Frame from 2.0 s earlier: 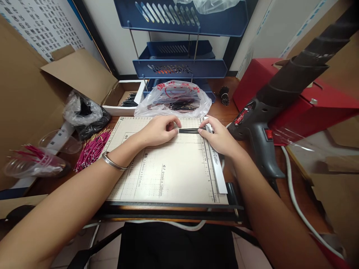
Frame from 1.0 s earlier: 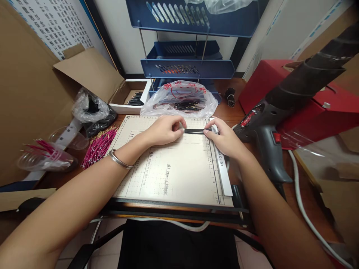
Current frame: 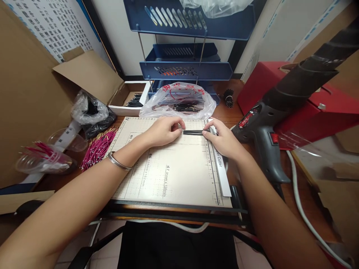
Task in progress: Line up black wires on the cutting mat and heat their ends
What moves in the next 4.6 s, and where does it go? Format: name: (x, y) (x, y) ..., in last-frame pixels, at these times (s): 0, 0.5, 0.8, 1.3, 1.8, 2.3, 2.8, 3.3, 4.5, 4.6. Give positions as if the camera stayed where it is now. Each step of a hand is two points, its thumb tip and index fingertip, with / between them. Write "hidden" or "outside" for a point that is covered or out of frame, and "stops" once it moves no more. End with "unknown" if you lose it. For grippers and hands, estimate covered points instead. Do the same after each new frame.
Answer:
bunch of short black wires: (193, 132) (193, 132) (193, 131) (194, 131) (197, 132) (203, 131) stops
left hand: (179, 130)/(183, 130) (179, 131)/(183, 130) (180, 131)/(183, 130) (180, 132)/(183, 131) (192, 134)/(192, 129) (199, 153)/(204, 133) (198, 155)/(201, 135) stops
right hand: (203, 131)/(205, 130) (203, 131)/(205, 130) (203, 131)/(205, 130) (205, 131)/(206, 131) (209, 126)/(209, 124) (207, 127)/(208, 129) (208, 128)/(210, 121) (208, 130)/(212, 114) (204, 133)/(207, 115) (203, 133)/(206, 116)

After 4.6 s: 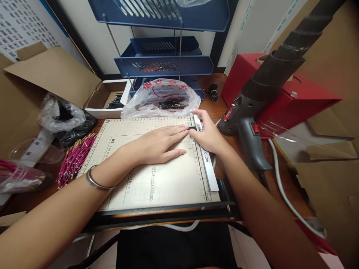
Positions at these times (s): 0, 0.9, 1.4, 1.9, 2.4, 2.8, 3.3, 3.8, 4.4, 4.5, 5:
left hand: (185, 151)/(188, 132) (185, 146)/(189, 132) (185, 146)/(188, 132) (186, 146)/(189, 133) (185, 145)/(191, 132) (182, 140)/(185, 141) (183, 142)/(184, 140) (184, 141)/(184, 141) (185, 143)/(186, 138) stops
right hand: (189, 131)/(191, 113) (191, 126)/(192, 127) (193, 126)/(191, 120) (191, 127)/(191, 118) (192, 127)/(192, 128) stops

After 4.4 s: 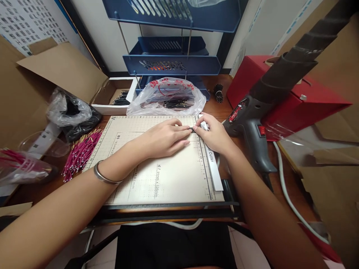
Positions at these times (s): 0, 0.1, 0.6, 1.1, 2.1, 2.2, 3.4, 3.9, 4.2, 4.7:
bunch of short black wires: (192, 130) (191, 131) (191, 130) (191, 131) (193, 131) (192, 130) (193, 130) (196, 132) (198, 131) (200, 131)
left hand: (190, 143)/(191, 138) (190, 143)/(191, 137) (190, 144)/(192, 139) (193, 151)/(192, 139) (193, 150)/(191, 138) (193, 150)/(191, 138) (190, 146)/(193, 134) (195, 149)/(196, 132) (198, 150)/(198, 133) (201, 150)/(199, 131)
right hand: (195, 128)/(197, 129) (194, 128)/(197, 129) (195, 127)/(197, 128) (197, 128)/(197, 129) (195, 128)/(197, 129) (196, 129)/(198, 127) (198, 126)/(197, 114) (198, 126)/(200, 113) (202, 118)/(201, 115) (203, 120)/(202, 113)

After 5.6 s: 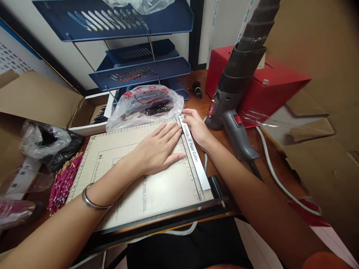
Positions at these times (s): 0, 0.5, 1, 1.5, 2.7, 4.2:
bunch of short black wires: (177, 132) (175, 132) (171, 133) (174, 141) (172, 140) (170, 141)
left hand: (186, 156)/(183, 131) (176, 141)/(176, 124) (165, 132)/(164, 135) (166, 137)/(166, 141) (163, 136)/(163, 137) (170, 124)/(168, 127)
right hand: (182, 118)/(181, 111) (180, 118)/(179, 113) (177, 129)/(178, 130) (181, 135)/(181, 135) (179, 134)/(175, 120) (176, 120)/(176, 108)

